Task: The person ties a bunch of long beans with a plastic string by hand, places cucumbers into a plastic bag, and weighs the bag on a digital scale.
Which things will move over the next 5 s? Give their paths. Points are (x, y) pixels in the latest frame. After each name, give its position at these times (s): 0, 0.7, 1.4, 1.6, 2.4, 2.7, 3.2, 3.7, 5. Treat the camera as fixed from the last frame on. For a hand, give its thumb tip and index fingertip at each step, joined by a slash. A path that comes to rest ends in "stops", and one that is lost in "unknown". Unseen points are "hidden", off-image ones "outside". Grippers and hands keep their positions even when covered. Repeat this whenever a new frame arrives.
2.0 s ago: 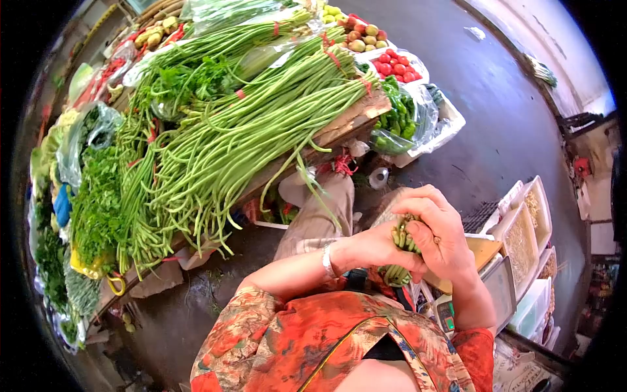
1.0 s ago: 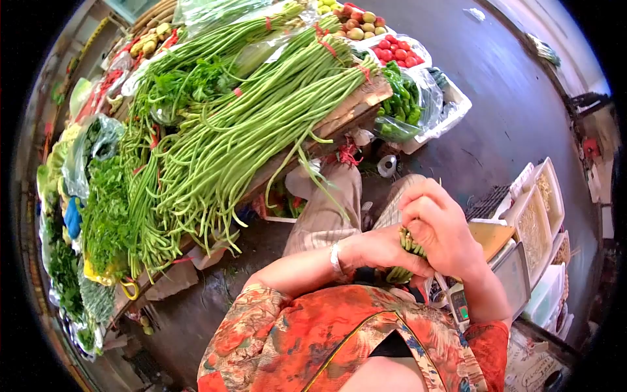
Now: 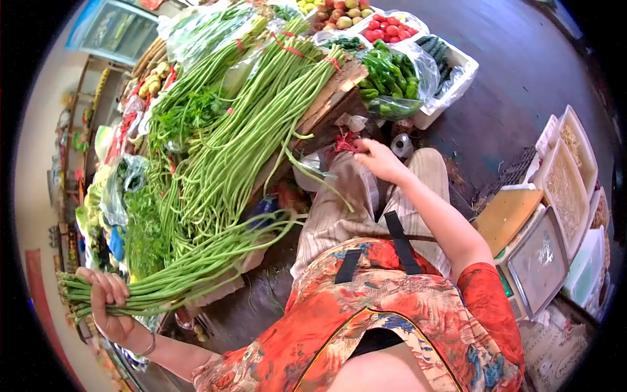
bunch of long green beans: (176, 277) (307, 255) (347, 233) (351, 234) (354, 232) (353, 233) stops
red plastic string: (351, 147) (360, 152) (414, 195) (415, 201) (404, 171) (396, 168) (397, 169) (419, 180) (403, 175)
left hand: (96, 281)/(95, 280) (338, 227)/(335, 219) (385, 205)/(384, 205) (391, 208)/(388, 202) (395, 208)/(393, 203) (395, 213)/(394, 204) (400, 214)/(399, 204) (392, 213)/(395, 205) (399, 221)/(403, 212)
right hand: (357, 156)/(357, 144) (371, 157)/(371, 160) (427, 197)/(422, 199) (431, 187)/(424, 177) (409, 183)/(407, 165) (398, 186)/(401, 176) (391, 192)/(393, 184) (439, 171)/(432, 161) (393, 195)/(391, 183)

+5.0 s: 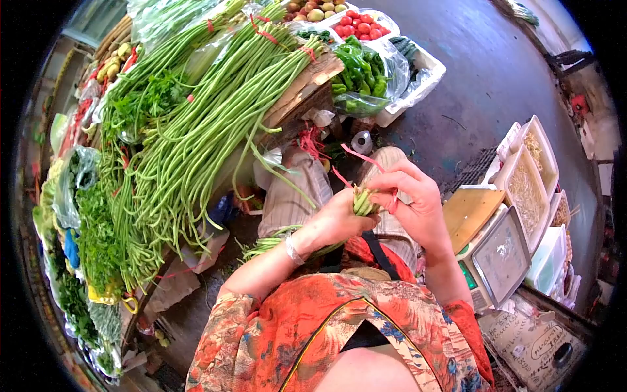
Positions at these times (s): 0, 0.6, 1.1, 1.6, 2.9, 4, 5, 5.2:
red plastic string: (384, 176) (388, 189) (376, 175) (380, 173) (395, 188) (392, 173) stops
left hand: (376, 223)/(380, 213) (379, 230)/(387, 215) (383, 228)/(388, 213) (383, 222)/(385, 212) (386, 230)/(393, 214) (381, 220)/(385, 209) stops
right hand: (377, 198)/(376, 185) (375, 202)/(379, 194) (378, 197)/(378, 187) (391, 184)/(390, 186) (389, 199)/(390, 197) stops

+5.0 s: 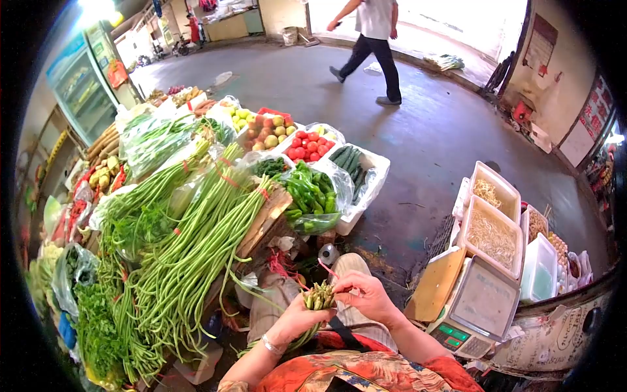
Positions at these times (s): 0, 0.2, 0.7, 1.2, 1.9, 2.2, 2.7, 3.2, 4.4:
bunch of long green beans: (304, 331) (304, 334) (303, 334) (304, 336) (305, 339) (307, 340) (308, 342) (302, 342) (304, 346)
red plastic string: (335, 278) (335, 279) (343, 295) (348, 292) (339, 295) (341, 304) (346, 309) (347, 311) (347, 292)
left hand: (335, 312)/(335, 303) (335, 313)/(336, 305) (334, 311)/(335, 305) (336, 308)/(335, 303) (347, 315)/(345, 304) (342, 328)/(344, 318) (345, 332)/(347, 322) (347, 333)/(342, 319) (340, 325)/(340, 318)
right hand: (338, 298)/(336, 290) (338, 298)/(338, 292) (357, 278)/(344, 285) (381, 257)/(371, 269) (327, 316)/(320, 281) (320, 314)/(314, 295) (323, 308)/(326, 303) (324, 312)/(327, 306) (339, 294)/(332, 280)

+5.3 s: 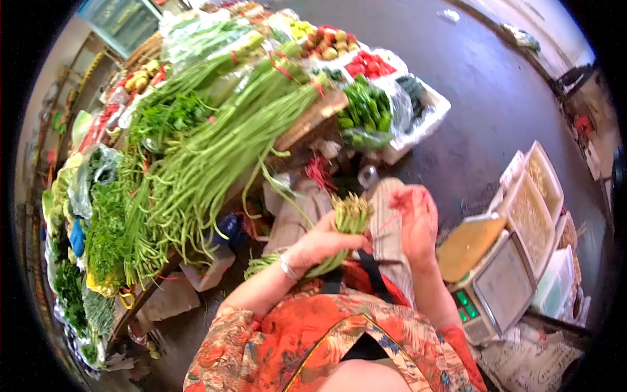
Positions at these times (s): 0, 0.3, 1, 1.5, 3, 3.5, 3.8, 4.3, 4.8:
bunch of long green beans: (327, 263) (328, 260) (323, 256) (323, 259) (316, 252) (321, 249) (320, 249) (326, 250) (333, 248)
red plastic string: (389, 216) (399, 217) (400, 227) (361, 233) hidden (359, 216) (372, 227) (370, 224) (362, 219)
left hand: (367, 245)/(372, 233) (367, 237)/(369, 232) (376, 242)/(378, 233) (374, 240)/(380, 228) (374, 249)/(373, 240) (381, 241)/(379, 233) (376, 233)/(376, 226) (368, 219)/(372, 223) (359, 209)/(366, 211)
right hand: (420, 190)/(403, 194) (445, 190)/(430, 187) (443, 193)/(430, 214) (382, 174)/(386, 188) (379, 224)/(374, 217) (382, 219)/(380, 215) (379, 215)/(378, 204) (392, 200)/(392, 186) (382, 243)/(385, 237)

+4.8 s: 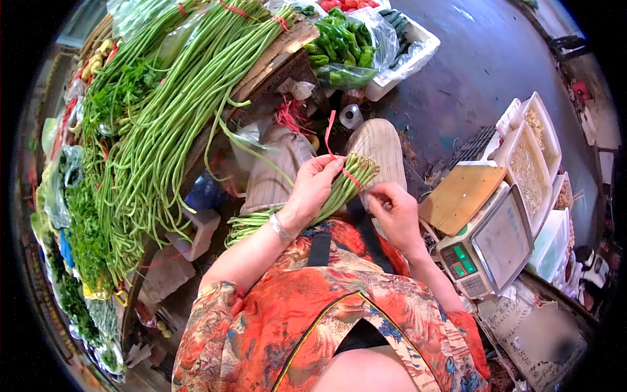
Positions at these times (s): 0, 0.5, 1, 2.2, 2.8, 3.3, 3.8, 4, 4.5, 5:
bunch of long green beans: (313, 209) (313, 209) (312, 210) (293, 220) (291, 217) (289, 220) (288, 219) (287, 219) (342, 216) (356, 211)
red plastic string: (345, 171) (344, 174) (344, 174) (342, 172) (349, 200) (355, 187) (359, 197) (360, 197) stops
left hand: (341, 160)/(350, 162) (336, 157)/(346, 159) (336, 159)/(345, 159) (354, 180)/(358, 175) (351, 190)/(358, 181) (350, 181)/(347, 177) (352, 187)/(348, 185) (351, 188)/(348, 187) (352, 191)/(348, 190) (362, 189)/(362, 187)
right hand: (371, 200)/(374, 193) (361, 196)/(363, 192) (361, 195)/(365, 192) (361, 159)/(354, 139) (362, 187)/(354, 175) (356, 186)/(356, 181) (360, 183)/(364, 181) (360, 186)/(363, 184) (364, 189)/(367, 188) (370, 185)/(368, 177)

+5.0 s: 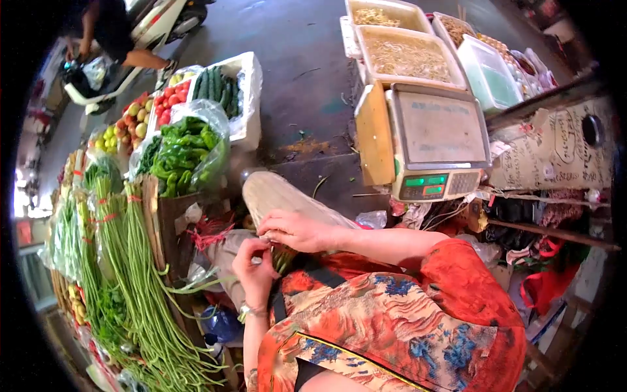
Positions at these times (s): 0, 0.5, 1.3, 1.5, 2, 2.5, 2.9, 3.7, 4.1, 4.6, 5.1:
bunch of long green beans: (280, 264) (266, 278) (262, 289) (263, 291) (262, 290) (259, 289) (251, 294) (257, 291) (249, 297) (252, 298) (251, 306)
red plastic string: (272, 249) (273, 247) (264, 250) (268, 246) (270, 244) (259, 244) (265, 244) (269, 251) (270, 249) (272, 247) (274, 245)
left hand: (268, 247)/(265, 247) (267, 248)/(265, 247) (253, 238)/(260, 246) (254, 233)/(261, 246) (261, 227)/(268, 240) (260, 234)/(266, 241) (275, 251)/(271, 252) (274, 253)/(268, 252) (271, 251)/(267, 247) (271, 246)/(264, 238) (274, 255)/(269, 250)
right hand: (269, 240)/(265, 235) (273, 241)/(275, 241) (275, 250)/(280, 255) (279, 241)/(282, 250) (279, 236)/(285, 244) (279, 233)/(282, 243) (271, 251)/(273, 248) (268, 249)/(260, 241) (282, 243)/(270, 239) (284, 240)/(276, 234) (280, 239)/(277, 236)

